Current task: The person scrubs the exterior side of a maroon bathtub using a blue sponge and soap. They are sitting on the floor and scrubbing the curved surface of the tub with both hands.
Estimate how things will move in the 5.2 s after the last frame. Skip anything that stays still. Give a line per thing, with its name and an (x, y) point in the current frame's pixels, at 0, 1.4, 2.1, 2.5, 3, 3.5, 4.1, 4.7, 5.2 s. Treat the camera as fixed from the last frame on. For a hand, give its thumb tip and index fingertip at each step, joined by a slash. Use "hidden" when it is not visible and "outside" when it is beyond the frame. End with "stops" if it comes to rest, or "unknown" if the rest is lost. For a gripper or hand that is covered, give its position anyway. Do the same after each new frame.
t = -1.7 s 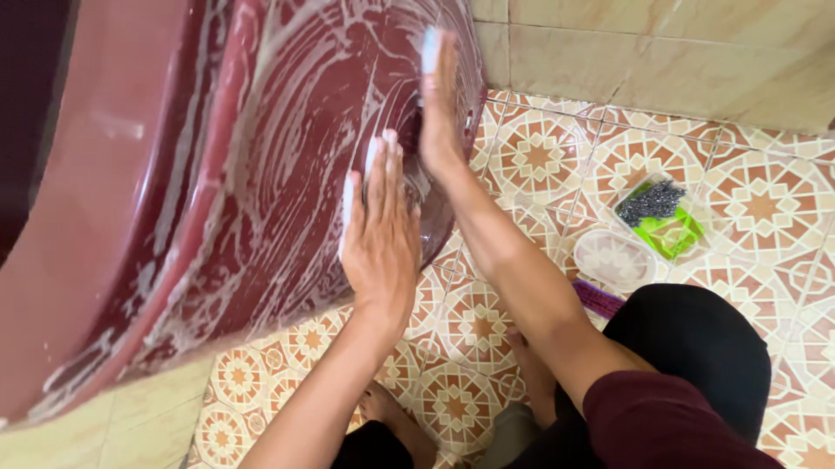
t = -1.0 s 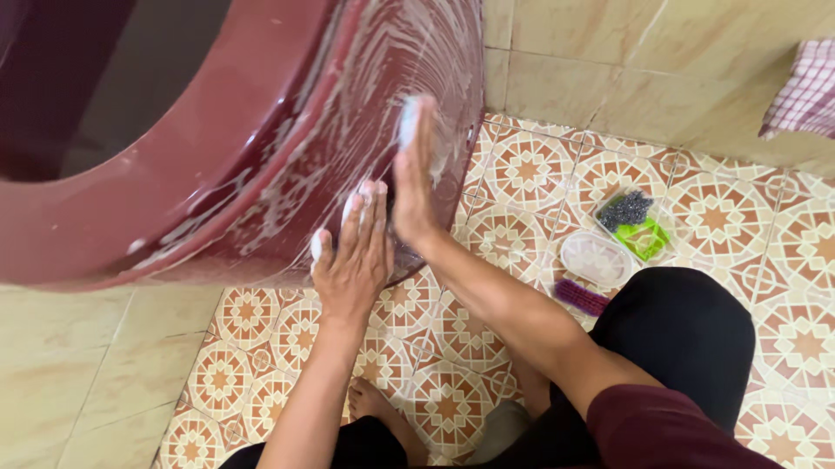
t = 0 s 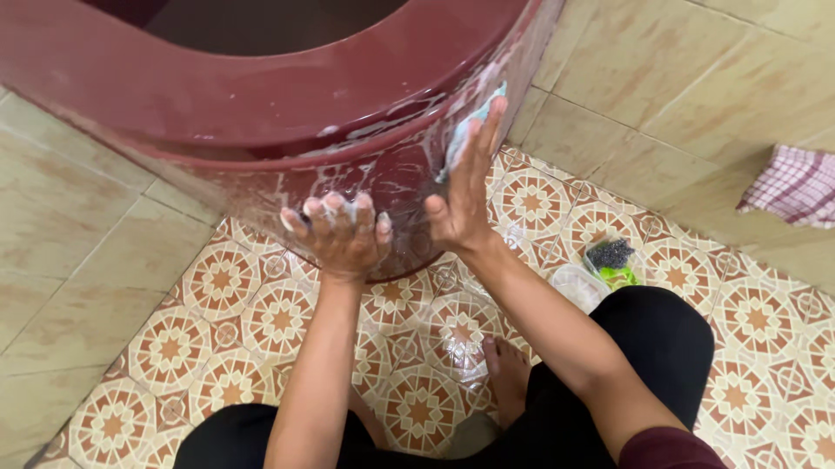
blue sponge: (467, 133) (464, 179) (437, 151) (445, 192) (445, 192) (464, 121) (455, 164) (464, 135) (450, 155)
left hand: (382, 226)/(362, 198) (394, 245)/(379, 221) (421, 216)/(426, 183) (424, 215)/(448, 170) (443, 210)/(458, 170) (443, 220)/(452, 184) (435, 238)/(444, 206) (428, 241)/(443, 201) (400, 242)/(396, 204)
right hand: (429, 210)/(467, 140) (459, 183)/(466, 164) (450, 183)/(448, 146) (453, 191)/(443, 190) (459, 187)/(440, 183) (472, 127)/(472, 114) (468, 170)/(447, 170) (471, 163)/(481, 127) (447, 200)/(462, 153)

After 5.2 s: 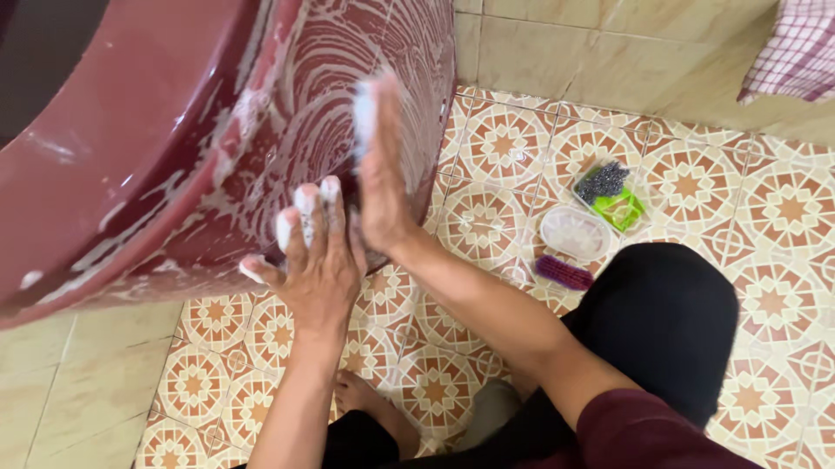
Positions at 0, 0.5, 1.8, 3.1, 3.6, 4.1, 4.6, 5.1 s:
blue sponge: (365, 117) (333, 145) (367, 180) (356, 73) (273, 192) (363, 13) (329, 57) (292, 107)
left hand: (345, 226)/(322, 188) (302, 244)/(254, 209) (327, 267)/(305, 244) (282, 261)/(224, 257) (305, 243)/(237, 241) (304, 242)/(239, 235) (318, 236)/(263, 227) (318, 248)/(268, 226)
right hand: (376, 171)/(381, 111) (332, 219)/(344, 135) (354, 218)/(382, 157) (331, 178)/(355, 86) (297, 267)/(252, 204) (362, 100)/outside outside (300, 212)/(290, 95)

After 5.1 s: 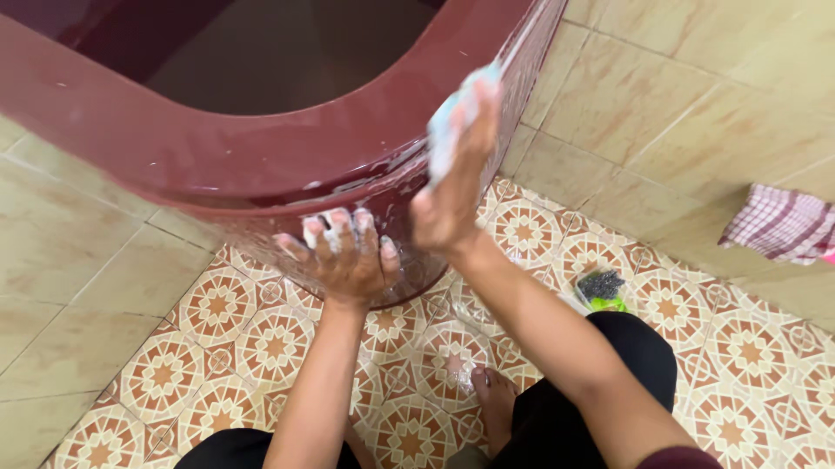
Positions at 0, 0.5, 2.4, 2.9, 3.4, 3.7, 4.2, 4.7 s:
blue sponge: (451, 120) (455, 161) (472, 94) (473, 126) (474, 143) (459, 209) (454, 217) (461, 192)
left hand: (384, 246)/(362, 211) (372, 250)/(353, 221) (382, 248)/(350, 232) (397, 223)/(383, 197) (453, 195)/(451, 151) (449, 223)/(460, 181) (442, 261)/(455, 223) (433, 277)/(448, 243)
right hand: (419, 199)/(455, 112) (408, 223)/(457, 159) (465, 135)/(497, 75) unknown

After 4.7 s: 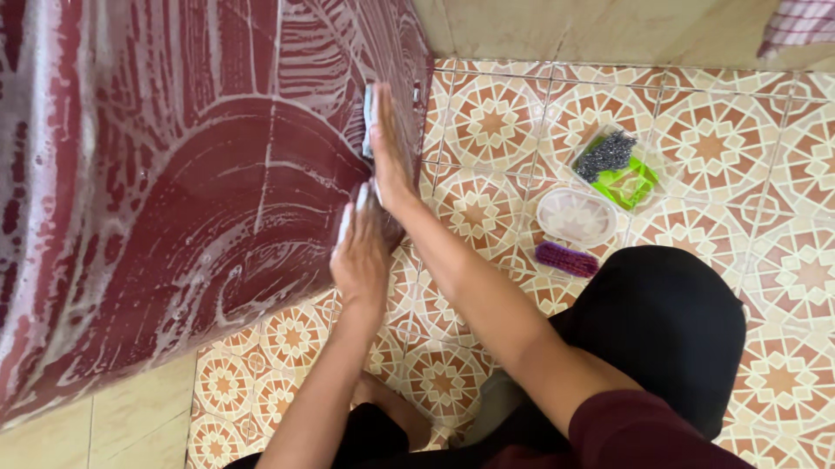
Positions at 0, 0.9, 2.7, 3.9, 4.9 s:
blue sponge: (370, 120) (363, 174) outside (57, 292) (89, 290)
left hand: (375, 236)/(376, 193) (257, 276)/(201, 265) (228, 300)/(145, 318) (188, 319)/(93, 342) (205, 275)/(131, 289)
right hand: (382, 128)/(389, 94) (356, 190)/(367, 154) outside (101, 358)/(13, 296) (166, 380)/(53, 339)

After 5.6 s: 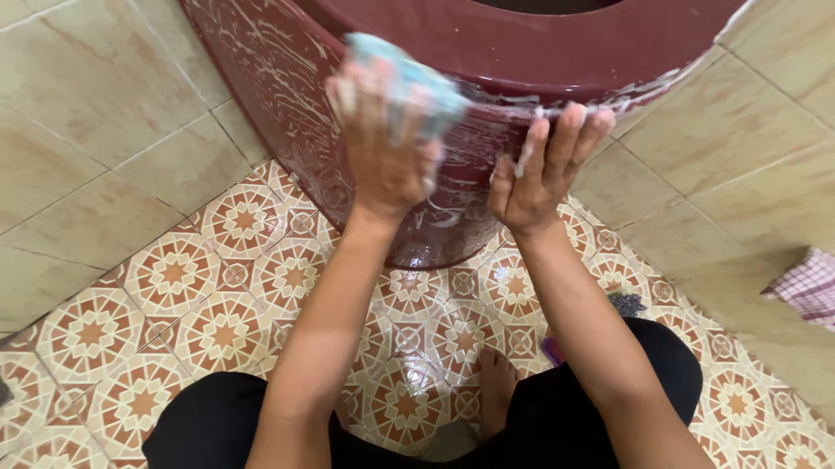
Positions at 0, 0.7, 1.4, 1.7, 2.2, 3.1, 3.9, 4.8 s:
blue sponge: (407, 86) (290, 84) (294, 114) (466, 126) (470, 181) (423, 156) (453, 206) (463, 168)
left hand: (437, 135)/(423, 92) (339, 122)/(293, 77) (327, 134)/(290, 96) (469, 171)/(467, 132) (482, 205)/(485, 182) (452, 193)/(440, 167) (465, 222)/(479, 203) (482, 194)/(482, 172)
right hand: (509, 161)/(544, 119) (502, 195)/(529, 143) (491, 195)/(507, 142) (498, 176)/(519, 142) (553, 174)/(617, 135) (536, 186)/(610, 146) (534, 176)/(586, 145) (539, 184)/(584, 146)

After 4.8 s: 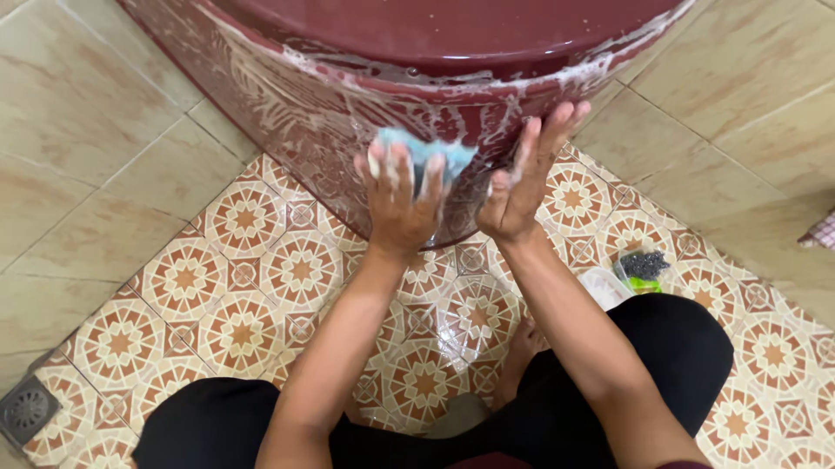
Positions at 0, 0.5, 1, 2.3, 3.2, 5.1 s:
blue sponge: (424, 156) (482, 173) (556, 160) (478, 179) (353, 6) hidden
left hand: (450, 181)/(440, 160) (463, 193)/(440, 161) (449, 179)/(441, 148) (410, 191)/(387, 160) (388, 96)/(334, 39) outside
right hand: (500, 167)/(536, 124) (469, 195)/(506, 154) (509, 180)/(563, 146) (447, 180)/(460, 171) (454, 103)/(450, 46) (342, 131)/(329, 65)

